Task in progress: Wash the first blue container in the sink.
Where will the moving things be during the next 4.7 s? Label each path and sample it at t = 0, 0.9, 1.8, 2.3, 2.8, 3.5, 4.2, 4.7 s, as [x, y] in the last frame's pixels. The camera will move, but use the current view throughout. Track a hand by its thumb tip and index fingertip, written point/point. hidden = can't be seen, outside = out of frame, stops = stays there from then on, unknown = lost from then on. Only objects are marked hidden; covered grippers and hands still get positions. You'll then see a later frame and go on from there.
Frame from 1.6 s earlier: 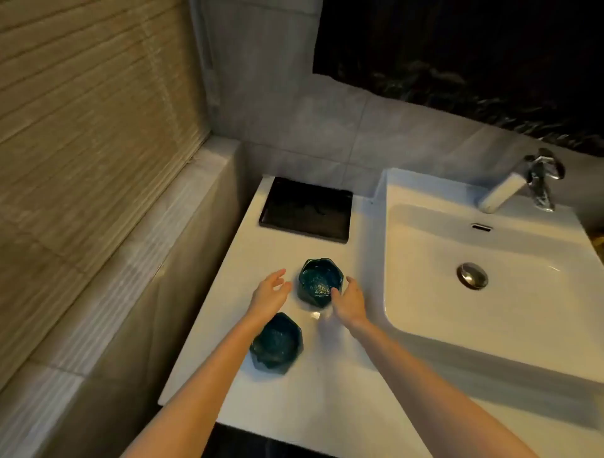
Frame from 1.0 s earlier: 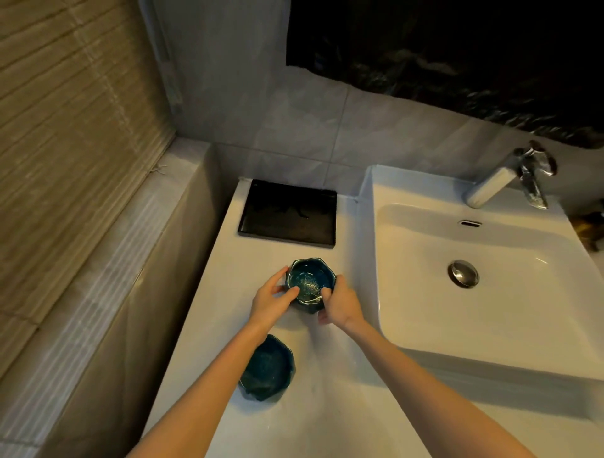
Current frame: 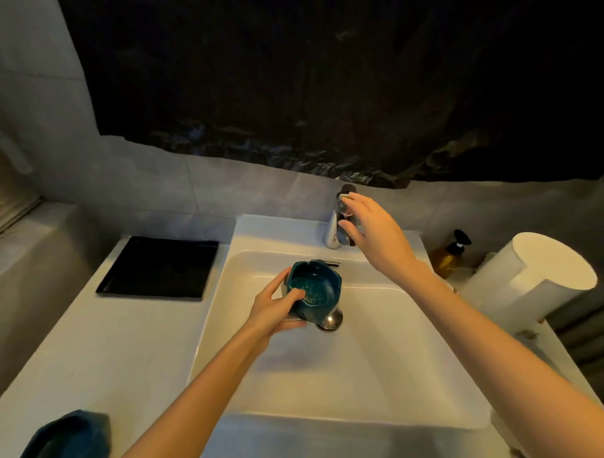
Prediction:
teal faceted ceramic container: [312, 291] [342, 274] [332, 289] [339, 280] stops
left hand: [304, 293]/[294, 267] [332, 271]/[326, 251] [324, 280]/[323, 278] [332, 270]/[334, 250] [331, 270]/[332, 251] [327, 265]/[327, 244] [328, 266]/[330, 244] [335, 273]/[331, 250]
right hand: [342, 219]/[345, 193] [348, 201]/[348, 179] [347, 281]/[336, 274] [343, 302]/[325, 277] [332, 301]/[324, 275] [330, 300]/[322, 290] [334, 304]/[328, 302] [336, 297]/[336, 286]

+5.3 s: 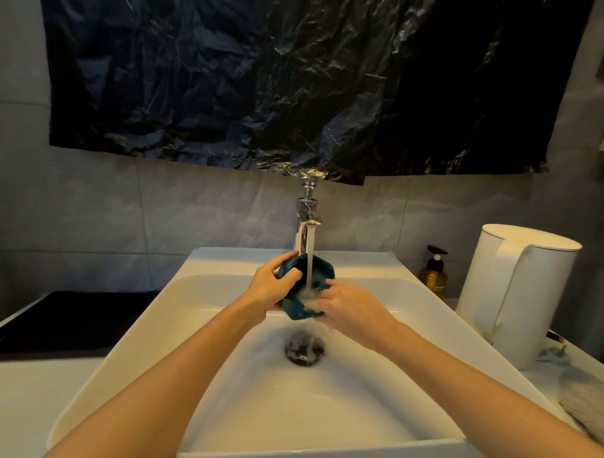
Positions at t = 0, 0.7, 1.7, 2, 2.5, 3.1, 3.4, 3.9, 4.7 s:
teal faceted ceramic container: [306, 286] [308, 281] [297, 297] [295, 295] [305, 302] [299, 311] [298, 295] [300, 305] [300, 297]
left hand: [297, 267]/[297, 250] [301, 270]/[293, 253] [300, 272]/[302, 268] [295, 268]/[298, 261] [305, 275]/[309, 267] [297, 284]/[300, 285] [304, 273]/[299, 260] [294, 278]/[308, 264] [301, 271]/[299, 257]
right hand: [317, 314]/[314, 306] [296, 306]/[301, 296] [297, 326]/[292, 284] [309, 308]/[296, 310] [321, 290]/[326, 299] [308, 293]/[313, 296] [315, 293]/[315, 300] [315, 280]/[315, 286] [320, 293]/[318, 285]

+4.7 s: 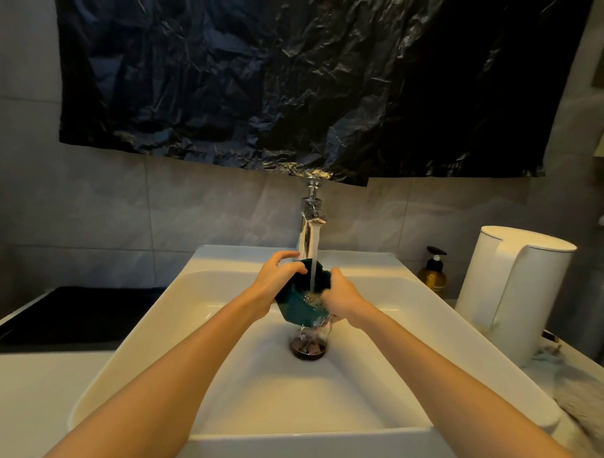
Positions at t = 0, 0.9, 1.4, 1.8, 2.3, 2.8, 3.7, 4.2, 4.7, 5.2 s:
teal faceted ceramic container: [304, 294] [303, 297] [308, 288] [305, 295] [305, 296] [320, 286] [319, 285] [315, 290] [316, 285] [309, 285]
left hand: [306, 268]/[304, 255] [300, 270]/[310, 262] [292, 284]/[306, 255] [293, 292]/[300, 263] [290, 288]/[307, 263] [314, 285]/[301, 280] [323, 263]/[325, 267] [308, 249]/[320, 264] [312, 245]/[321, 263] [311, 249]/[319, 259]
right hand: [323, 290]/[321, 283] [317, 284]/[310, 287] [303, 304]/[316, 285] [324, 292]/[313, 278] [319, 297]/[309, 288] [336, 290]/[344, 273] [321, 248]/[302, 281] [311, 252]/[308, 262] [312, 252]/[301, 266] [315, 256]/[313, 248]

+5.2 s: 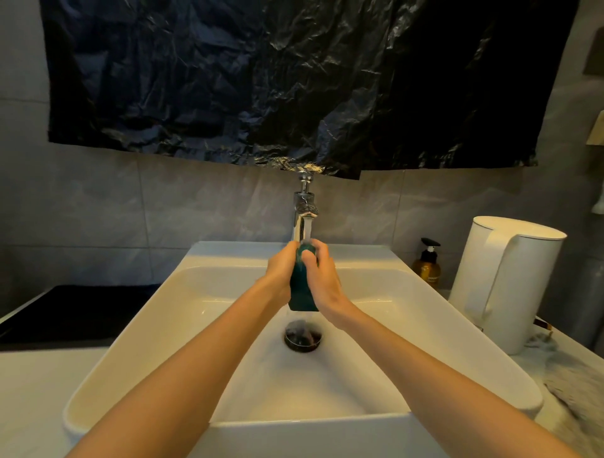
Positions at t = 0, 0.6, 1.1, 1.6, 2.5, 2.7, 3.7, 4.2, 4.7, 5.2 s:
right hand: [307, 250]/[305, 241] [307, 245]/[288, 262] [304, 247]/[295, 261] [305, 250]/[302, 246] [296, 249]/[287, 269] [300, 250]/[291, 267] unknown

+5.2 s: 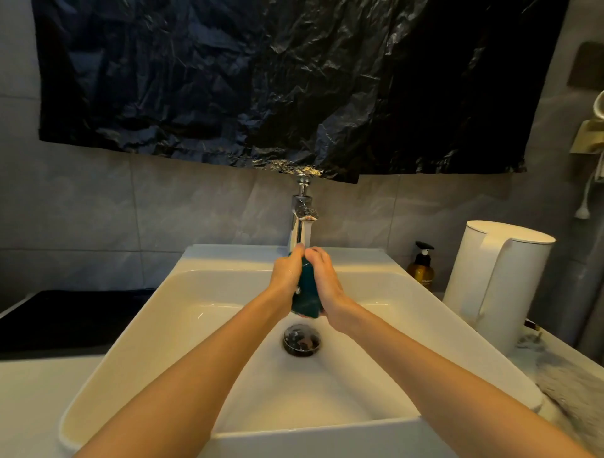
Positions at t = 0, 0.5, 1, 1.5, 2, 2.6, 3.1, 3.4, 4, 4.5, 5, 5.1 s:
teal faceted ceramic container: [306, 286] [301, 281] [315, 283] [311, 284] [299, 282] [298, 281] [292, 285] [291, 284] [290, 283] [284, 276] [282, 271] [281, 269]
left hand: [309, 247]/[317, 258] [297, 250]/[309, 258] [315, 251]/[322, 256] [302, 245]/[311, 257] [290, 242]/[299, 261] [288, 247]/[296, 261] [287, 252]/[292, 265] [288, 254]/[293, 266] [287, 255]/[293, 267] [281, 252]/[284, 261] [266, 252]/[274, 257] [268, 252]/[274, 256]
right hand: [300, 249]/[294, 258] [294, 253]/[298, 240] [312, 249]/[296, 271] [310, 249]/[291, 272] [301, 239]/[294, 253] [298, 251]/[303, 243] [305, 264]/[298, 244] [309, 259]/[299, 245] [306, 250]/[290, 252] [311, 259]/[304, 280] [305, 267]/[293, 284] [308, 267]/[295, 281]

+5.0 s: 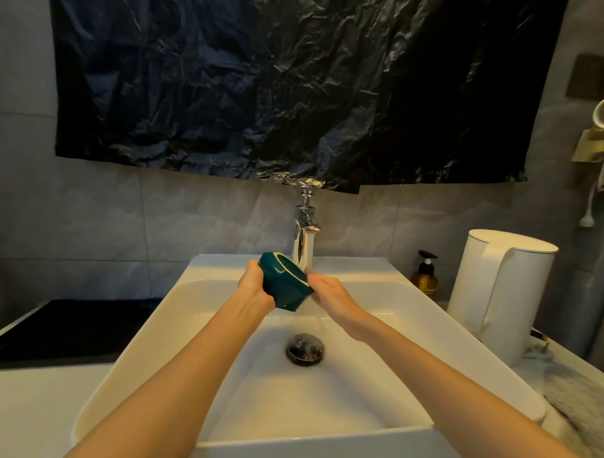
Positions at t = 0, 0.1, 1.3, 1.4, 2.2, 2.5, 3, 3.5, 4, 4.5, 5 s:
teal faceted ceramic container: [285, 280] [285, 279] [294, 290] [294, 288] [296, 287] [299, 287] [310, 286] [325, 309] [254, 292] outside outside
chrome faucet lever: [307, 186] [307, 186] [307, 186] [307, 186] [305, 188] [303, 204] [305, 198] stops
left hand: [270, 262]/[278, 266] [272, 261]/[278, 266] [288, 263]/[292, 274] [291, 259]/[293, 270] [293, 247]/[294, 268] [301, 249]/[300, 269] [312, 252]/[319, 270] [305, 281]/[302, 298] [220, 253]/[234, 282] outside/[4, 340] outside
right hand: [308, 276]/[297, 294] [311, 276]/[298, 290] [301, 272]/[285, 267] [300, 263]/[281, 267] [311, 194]/[300, 176] [309, 207]/[297, 188] [329, 263]/[312, 280] [319, 282]/[325, 296] [229, 297]/[261, 265] outside/[0, 342] outside

